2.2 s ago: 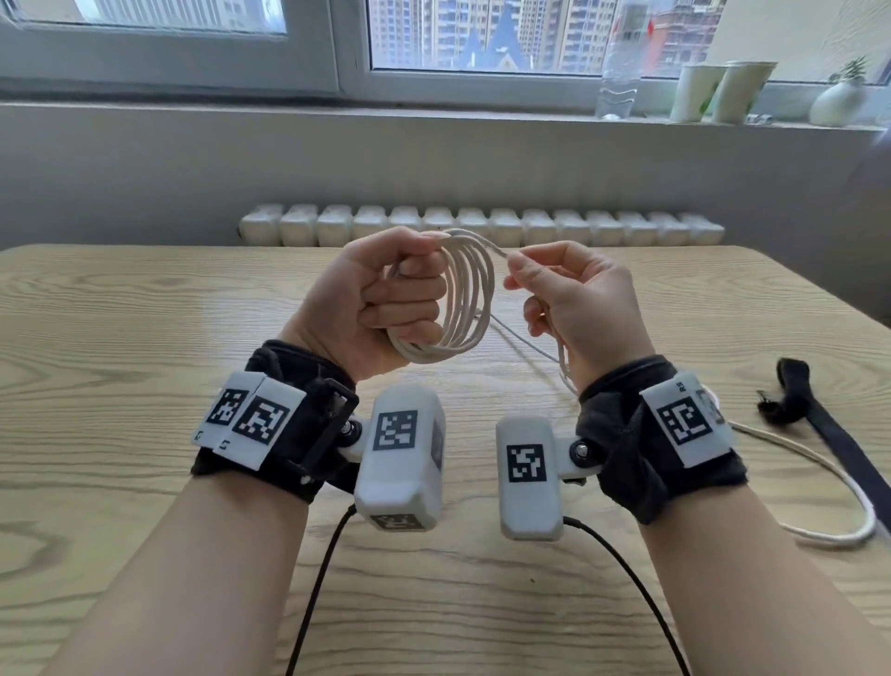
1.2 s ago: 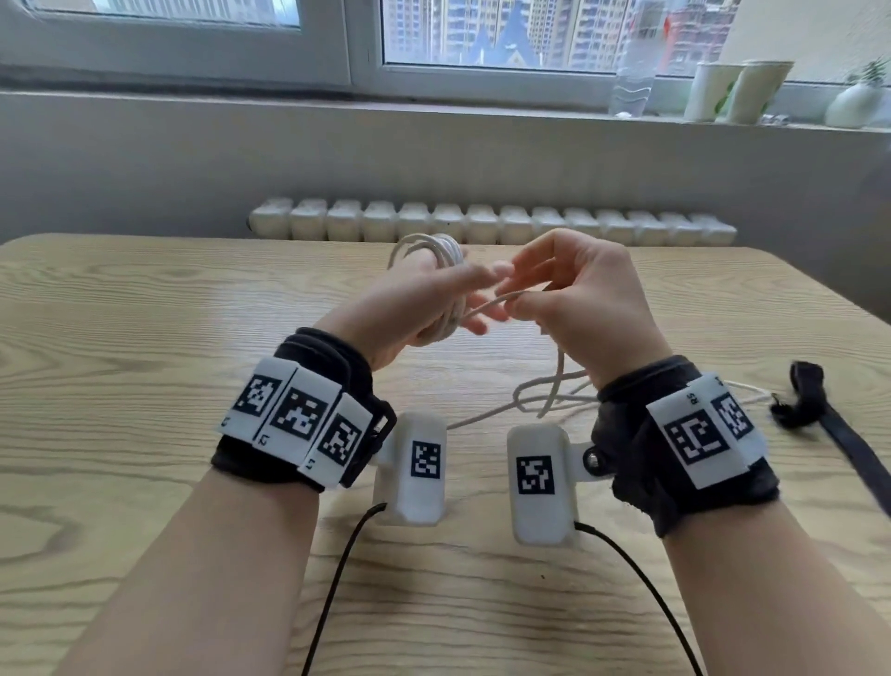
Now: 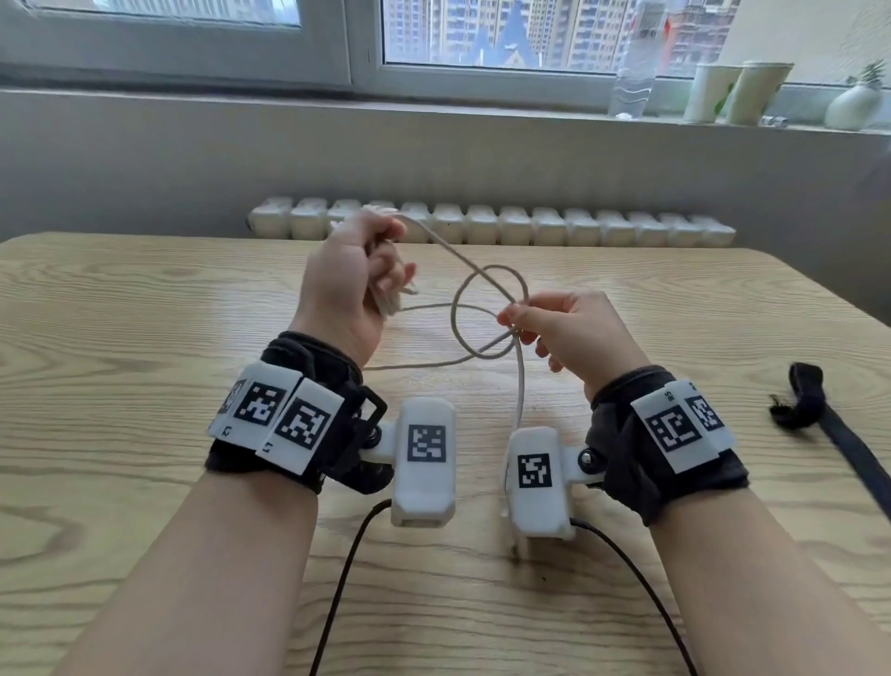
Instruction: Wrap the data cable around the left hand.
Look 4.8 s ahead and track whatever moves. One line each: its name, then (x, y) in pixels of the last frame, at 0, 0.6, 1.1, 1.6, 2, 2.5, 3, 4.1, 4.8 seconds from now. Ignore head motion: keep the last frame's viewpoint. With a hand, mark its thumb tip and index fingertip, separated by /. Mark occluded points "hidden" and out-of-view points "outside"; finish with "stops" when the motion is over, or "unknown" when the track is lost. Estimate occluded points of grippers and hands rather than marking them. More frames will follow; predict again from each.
white data cable: (457, 307) (439, 273) (443, 291) (404, 289) (418, 292) (452, 311) (407, 297) (433, 290) (425, 300)
left hand: (392, 217)/(399, 231) (500, 302)/(482, 294) (477, 307)/(484, 304) (357, 252)/(340, 234) (425, 273)/(427, 265) (489, 322)/(496, 323) (438, 282)/(439, 282) (486, 329)/(462, 313) (455, 297)/(435, 293)
right hand: (505, 306)/(499, 321) (504, 292)/(503, 292) (498, 299)/(496, 299) (502, 333)/(501, 335) (510, 303)/(501, 314) (506, 289)/(495, 301) (516, 304)/(511, 302) (531, 271)/(519, 280) (604, 246)/(579, 290)

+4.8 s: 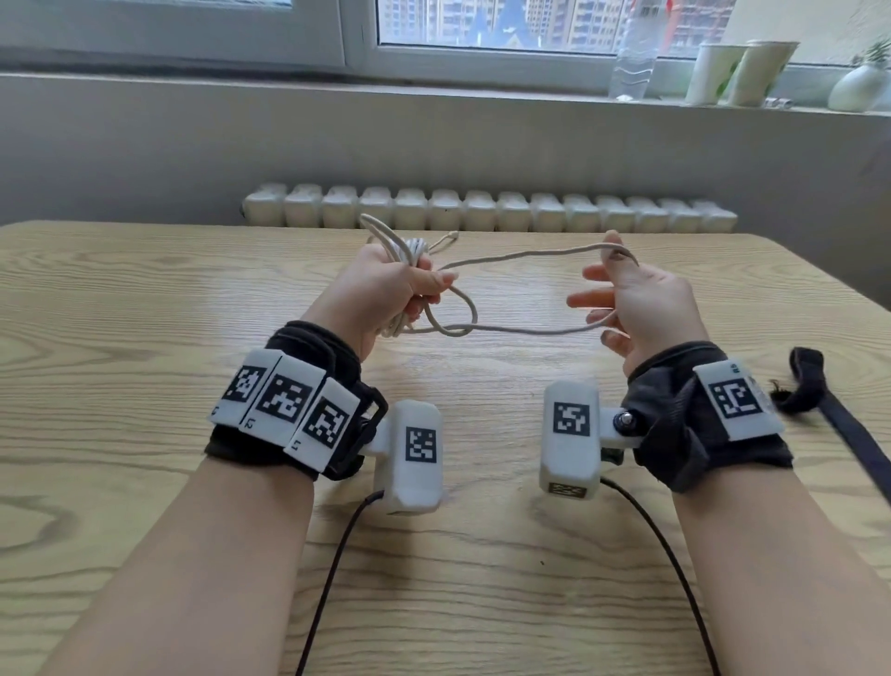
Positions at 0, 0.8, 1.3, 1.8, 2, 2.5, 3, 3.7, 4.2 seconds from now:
white data cable: (422, 286) (410, 292) (396, 294) (418, 300) (423, 284) (406, 290) (427, 303) (473, 313) (473, 309)
left hand: (452, 282)/(432, 278) (418, 270)/(403, 267) (414, 261)/(407, 261) (451, 254)/(453, 263) (428, 258)/(430, 263) (435, 253)/(437, 273) (478, 281)/(478, 285) (483, 242)/(461, 290) (475, 235)/(441, 287)
right hand: (604, 228)/(578, 275) (591, 277)/(609, 275) (600, 276)/(615, 232) (476, 334)/(476, 335) (562, 277)/(562, 282) (624, 273)/(631, 250) (502, 313)/(497, 306) (518, 260)/(517, 261) (531, 255)/(526, 265)

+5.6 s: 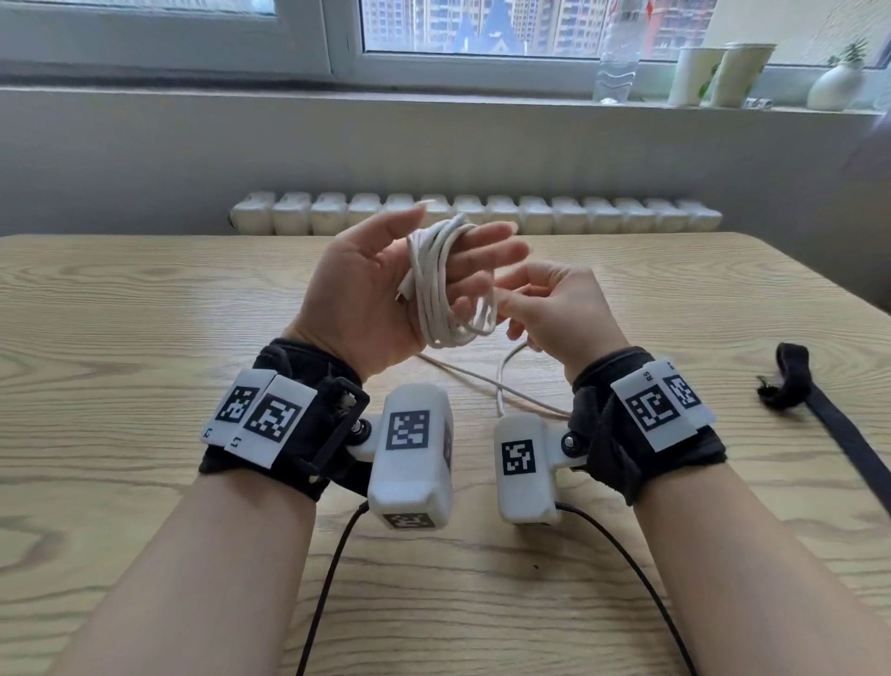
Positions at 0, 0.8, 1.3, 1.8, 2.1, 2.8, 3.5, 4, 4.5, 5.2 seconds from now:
white data cable: (432, 282) (425, 262) (430, 287) (438, 313) (445, 317) (450, 310) (431, 269) (430, 247) (419, 262) (432, 294)
left hand: (436, 215)/(519, 239) (387, 196)/(428, 212) (414, 216)/(441, 236) (433, 220)/(457, 281) (441, 223)/(479, 291) (475, 251)/(501, 313) (418, 201)/(449, 230) (391, 179)/(448, 202) (390, 178)/(412, 206) (430, 213)/(465, 273)
right hand: (485, 292)/(492, 300) (435, 331)/(435, 331) (453, 326)/(445, 313) (481, 284)/(491, 271) (500, 256)/(509, 250) (504, 260)/(510, 263) (464, 294)/(445, 296) (439, 332)/(418, 327) (447, 327)/(429, 317) (475, 280)/(465, 269)

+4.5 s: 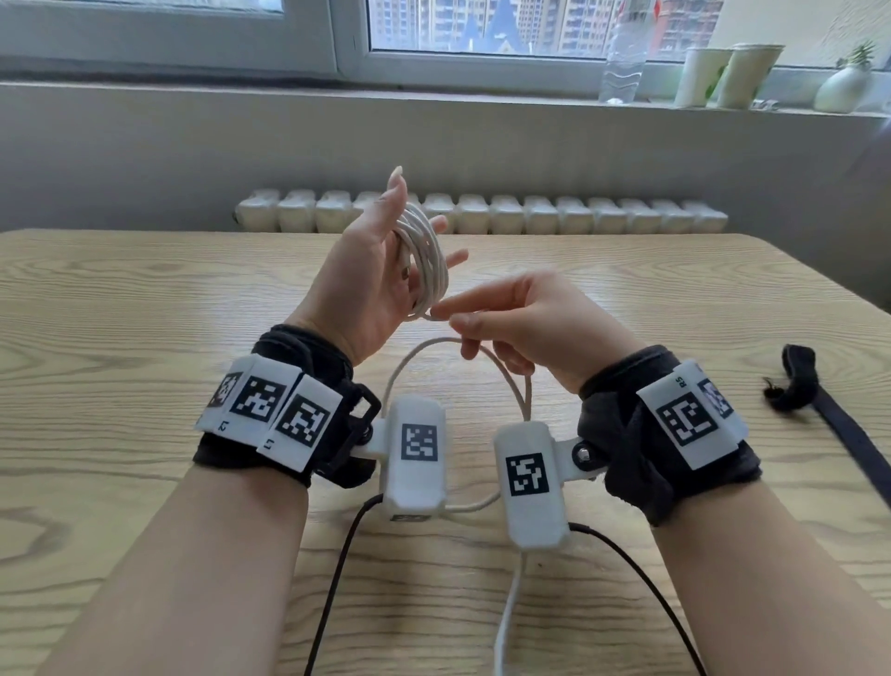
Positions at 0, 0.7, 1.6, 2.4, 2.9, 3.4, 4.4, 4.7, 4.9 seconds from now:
white data cable: (425, 259) (437, 291) (464, 305) (436, 254) (433, 240) (421, 257) (440, 315) (450, 322) (461, 332)
left hand: (398, 174)/(418, 203) (437, 210)/(471, 271) (496, 241)/(489, 327) (441, 177)/(485, 218) (388, 141)/(427, 181) (347, 145)/(427, 219) (466, 234)/(490, 324) (482, 231)/(477, 341) (497, 254)/(469, 334)
right hand: (452, 324)/(434, 314) (482, 277)/(472, 266) (520, 243)/(523, 238) (469, 280)/(459, 286) (444, 311)/(426, 293) (454, 296)/(442, 295) (461, 286)/(474, 262) (480, 273)/(495, 252) (492, 263)/(510, 254)

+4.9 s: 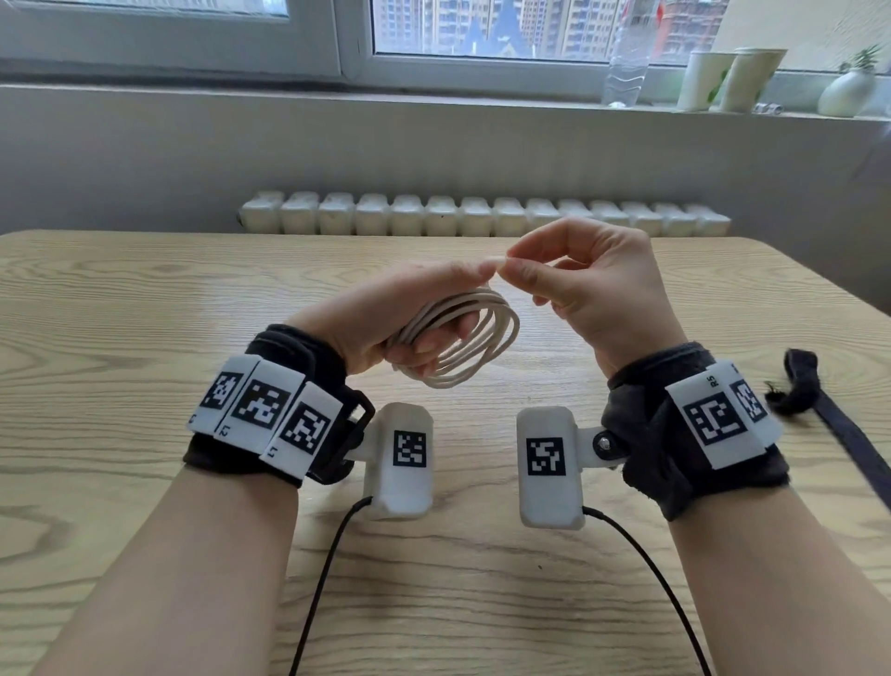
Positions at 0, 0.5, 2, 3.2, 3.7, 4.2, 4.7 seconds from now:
white data cable: (462, 334) (457, 293) (441, 291) (466, 317) (460, 300) (475, 298) (475, 303)
left hand: (499, 257)/(470, 336) (448, 228)/(446, 283) (442, 200)/(466, 264) (450, 275)/(425, 296) (443, 254)/(417, 274) (477, 254)/(486, 279) (469, 246)/(482, 276)
right hand: (493, 266)/(511, 257) (495, 263)/(500, 265) (479, 296)/(484, 282) (501, 271)/(511, 281) (484, 241)/(478, 255) (502, 237)/(506, 250) (501, 246)/(509, 258)

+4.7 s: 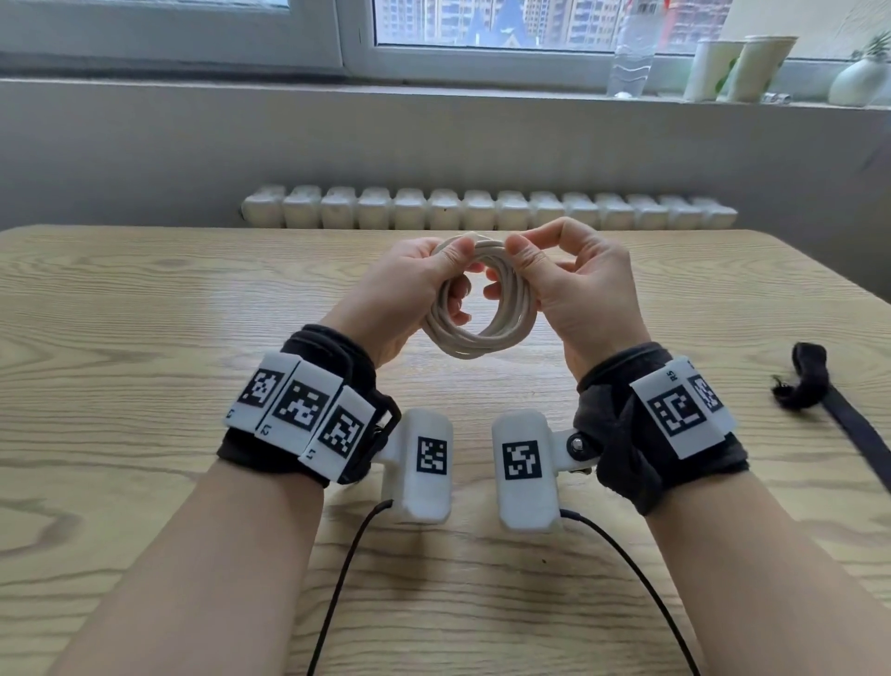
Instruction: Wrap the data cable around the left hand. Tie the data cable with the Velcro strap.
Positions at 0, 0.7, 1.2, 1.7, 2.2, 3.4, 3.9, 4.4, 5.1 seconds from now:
white data cable: (479, 297) (485, 293) (496, 292) (488, 293) (467, 291) (488, 304) (509, 325) (495, 337) (503, 360)
black Velcro strap: (838, 407) (838, 407) (838, 407) (731, 368) (519, 296) (540, 322) (541, 315) (505, 311) (519, 310)
left hand: (473, 239)/(486, 269) (463, 218)/(480, 272) (463, 223)/(489, 270) (456, 227)/(482, 273) (429, 230)/(458, 273) (461, 236)/(489, 282) (497, 253)/(518, 304) (490, 269)/(502, 313) (508, 280)/(523, 319)
right hand: (505, 239)/(513, 251) (512, 221)/(507, 243) (742, 307)/(737, 293) (690, 321)/(675, 317) (617, 195)/(607, 193) (547, 321)/(529, 294) (539, 325)/(524, 311) (542, 323)/(520, 302) (495, 310)/(505, 287)

